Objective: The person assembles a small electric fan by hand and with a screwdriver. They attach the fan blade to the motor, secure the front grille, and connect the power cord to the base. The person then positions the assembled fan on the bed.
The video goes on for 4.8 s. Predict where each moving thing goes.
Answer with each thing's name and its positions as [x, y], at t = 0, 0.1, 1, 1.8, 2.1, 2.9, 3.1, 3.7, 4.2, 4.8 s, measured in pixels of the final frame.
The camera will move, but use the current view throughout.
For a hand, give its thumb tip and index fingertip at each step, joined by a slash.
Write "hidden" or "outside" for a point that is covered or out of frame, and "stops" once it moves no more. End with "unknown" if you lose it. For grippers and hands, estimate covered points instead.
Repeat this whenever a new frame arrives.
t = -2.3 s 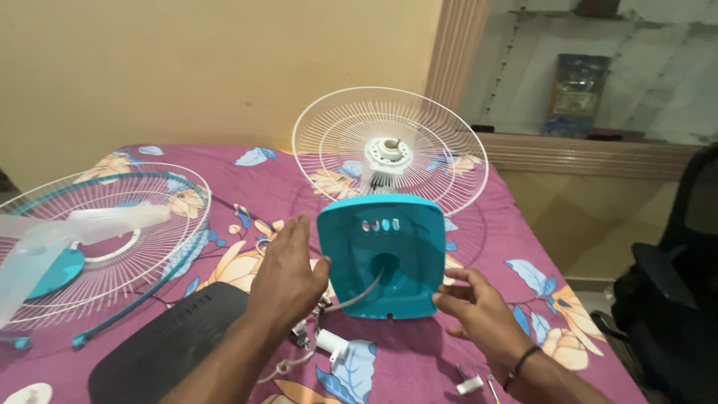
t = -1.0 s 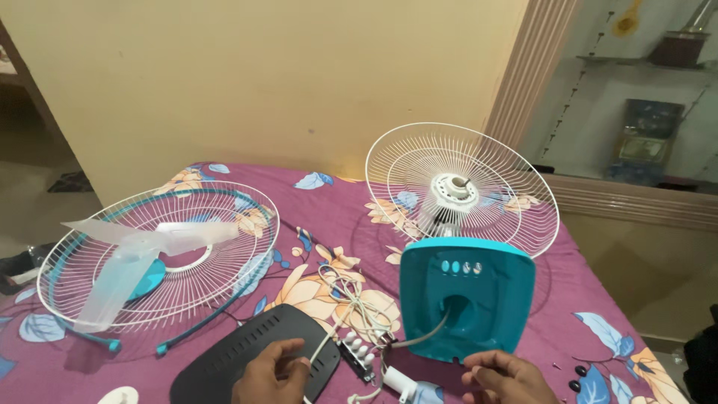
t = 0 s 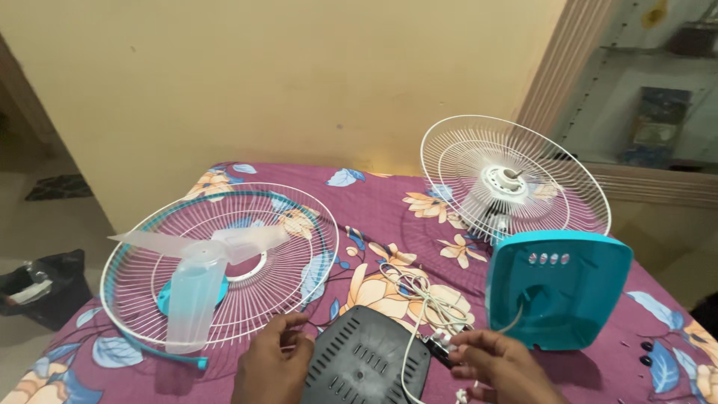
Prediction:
teal fan body with motor and rear grille: [514, 228] [514, 228] [514, 228] [490, 226] [492, 225] [490, 210] [485, 209] [480, 212] [485, 216] [485, 216]
black base plate: [365, 361] [365, 361] [365, 361] [365, 361] [365, 361] [365, 361] [365, 361] [365, 361] [365, 361] [365, 383]
left hand: [309, 333]/[302, 320] [320, 330]/[313, 318] [496, 280]/[442, 243] [639, 277]/[520, 274] [556, 269]/[484, 256] [449, 215]/[432, 182] [430, 207]/[421, 190] [420, 213]/[399, 206] [449, 268]/[426, 254] [332, 400]/[281, 394]
right hand: [462, 350]/[458, 346] [489, 329]/[482, 326] [607, 234]/[603, 240] [555, 227]/[544, 236] [558, 230]/[548, 238] [564, 230]/[567, 223] [546, 234]/[556, 232] [543, 231]/[526, 248] [554, 298]/[542, 304] [475, 345]/[471, 348]

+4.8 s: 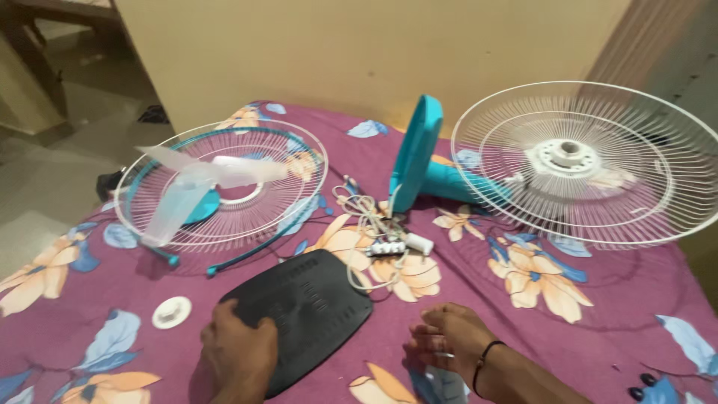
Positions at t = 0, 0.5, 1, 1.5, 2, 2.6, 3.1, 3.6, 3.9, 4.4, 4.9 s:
black base plate: [297, 314] [295, 312] [257, 309] [143, 281] [141, 278] [137, 257] stops
translucent three-blade propeller: [199, 176] [199, 176] [199, 176] [199, 176] [199, 176] [199, 176] [199, 176] [205, 165] [204, 165] [133, 115] [83, 156]
white wire front grille: [230, 189] [230, 189] [230, 189] [230, 189] [230, 189] [230, 189] [230, 189] [230, 189] [230, 189] [251, 181] [302, 124]
round teal grille cap: [193, 205] [193, 205] [193, 205] [193, 205] [193, 205] [193, 205] [193, 205] [193, 205] [193, 205] [210, 201] [252, 136]
left hand: [265, 319]/[224, 300] [234, 319]/[225, 337] [204, 321]/[198, 319] [107, 275]/[92, 266] [150, 273]/[136, 243] [267, 217]/[257, 184] [250, 210]/[234, 182] [211, 214]/[179, 182] [211, 210]/[176, 173] [151, 170]/[102, 134] [118, 205]/[61, 184]
right hand: [425, 314]/[423, 316] [371, 295]/[377, 299] [331, 298]/[334, 297] [225, 302]/[226, 293] [270, 276]/[283, 262] [369, 236]/[373, 228] [354, 233]/[356, 227] [306, 220]/[322, 218] [288, 226]/[305, 244] [312, 232]/[312, 243] [344, 191]/[345, 198]

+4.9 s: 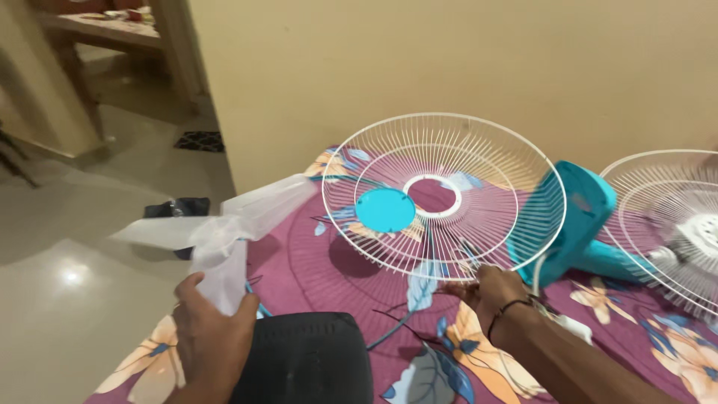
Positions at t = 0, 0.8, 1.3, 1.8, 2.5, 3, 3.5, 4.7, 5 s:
translucent three-blade propeller: [221, 237] [317, 276] [318, 284] stops
white wire front grille: [433, 196] [420, 208] [429, 213] [426, 211] [464, 235] [547, 229] outside outside outside
round teal grille cap: [385, 210] [372, 231] [382, 234] [381, 245] [405, 205] [309, 201] [503, 394] outside outside
left hand: [255, 293]/[194, 269] [338, 326]/[305, 298] [295, 243]/[287, 223] [375, 243]/[358, 221] [380, 210]/[372, 201] [305, 227]/[267, 211] [472, 398]/[443, 363] [444, 393]/outside [416, 394]/[426, 398]
right hand: [480, 271]/[476, 278] [497, 291]/[486, 294] [504, 298]/[498, 304] [520, 309]/[506, 312] [561, 342]/[546, 347] [671, 372]/[645, 370] outside outside outside

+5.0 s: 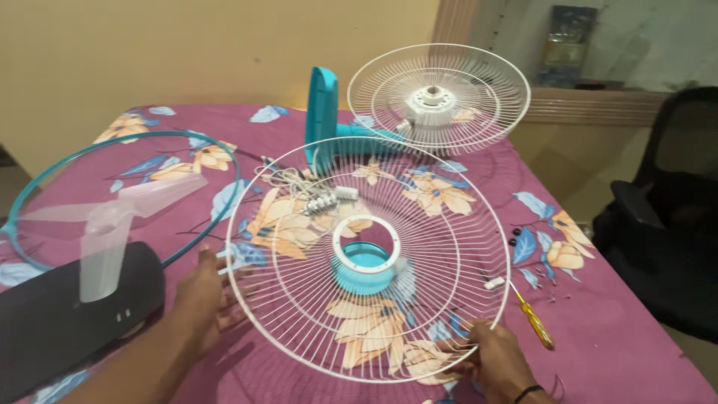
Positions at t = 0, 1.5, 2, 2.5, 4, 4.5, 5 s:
white wire front grille: [366, 246] [379, 140] [368, 144] [384, 165] [371, 253] [371, 263] [370, 269]
white power cord with switch assembly: [314, 195] [301, 183] [279, 164] [282, 176] stops
left hand: [208, 251]/[234, 261] [274, 209]/[294, 192] [243, 166]/[254, 154] [248, 207]/[249, 176] [227, 276]/[238, 277] [220, 254]/[235, 262] [250, 323]/[246, 313]
right hand: [473, 330]/[470, 332] [458, 241]/[450, 237] [454, 247]/[444, 244] [481, 267]/[467, 268] [492, 295]/[488, 297] [498, 299]/[491, 294] [487, 326]/[485, 311]

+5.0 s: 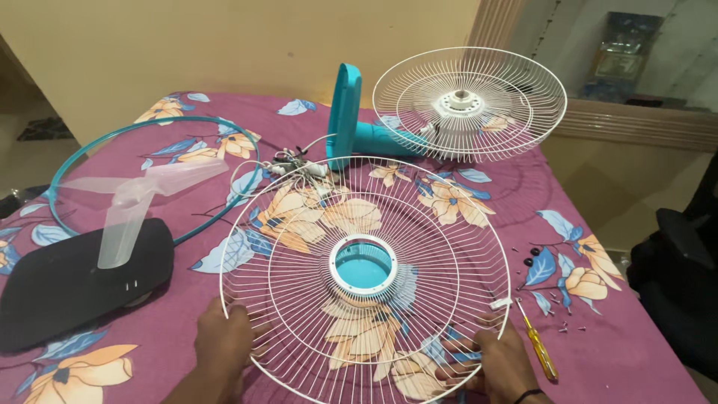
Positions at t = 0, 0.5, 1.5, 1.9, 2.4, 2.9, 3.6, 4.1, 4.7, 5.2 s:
left hand: [241, 305]/[240, 296] [242, 307]/[245, 299] [244, 309]/[238, 300] [244, 310]/[237, 303] [248, 309]/[239, 302] [250, 310]/[240, 303] [250, 320]/[241, 309] [251, 327]/[239, 320] [252, 336]/[237, 317] [252, 335]/[239, 321]
right hand: [475, 332]/[477, 317] [474, 334]/[478, 319] [472, 330]/[472, 318] [472, 326]/[473, 318] [473, 318]/[472, 312] [470, 312]/[468, 308] [467, 310]/[465, 311] [469, 294]/[464, 304] [469, 295]/[463, 293] [469, 293]/[462, 293]

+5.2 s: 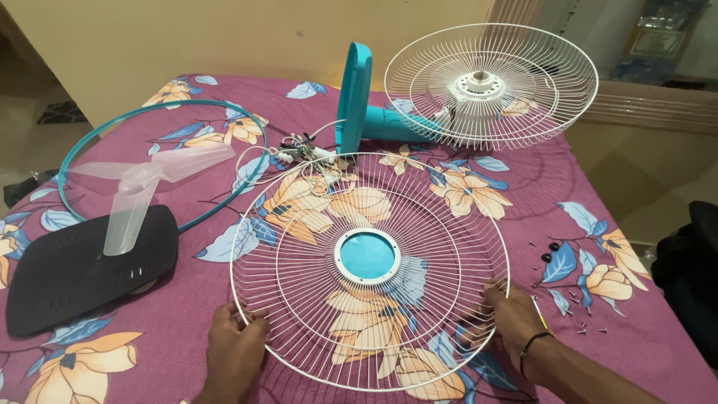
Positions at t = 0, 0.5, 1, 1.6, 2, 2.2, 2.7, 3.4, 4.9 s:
left hand: [264, 324]/[251, 309] [266, 320]/[252, 304] [267, 326]/[248, 307] [267, 322]/[249, 303] [269, 323]/[248, 307] [268, 324]/[249, 307] [269, 319]/[247, 306] [375, 269]/[360, 264] [361, 274]/[364, 258]
right hand: [488, 289]/[481, 288] [488, 289]/[480, 290] [491, 293]/[485, 293] [488, 288]/[481, 289] [490, 284]/[482, 282] [488, 283]/[479, 282] [483, 282]/[476, 286] [480, 287]/[483, 274] [482, 318]/[488, 300]

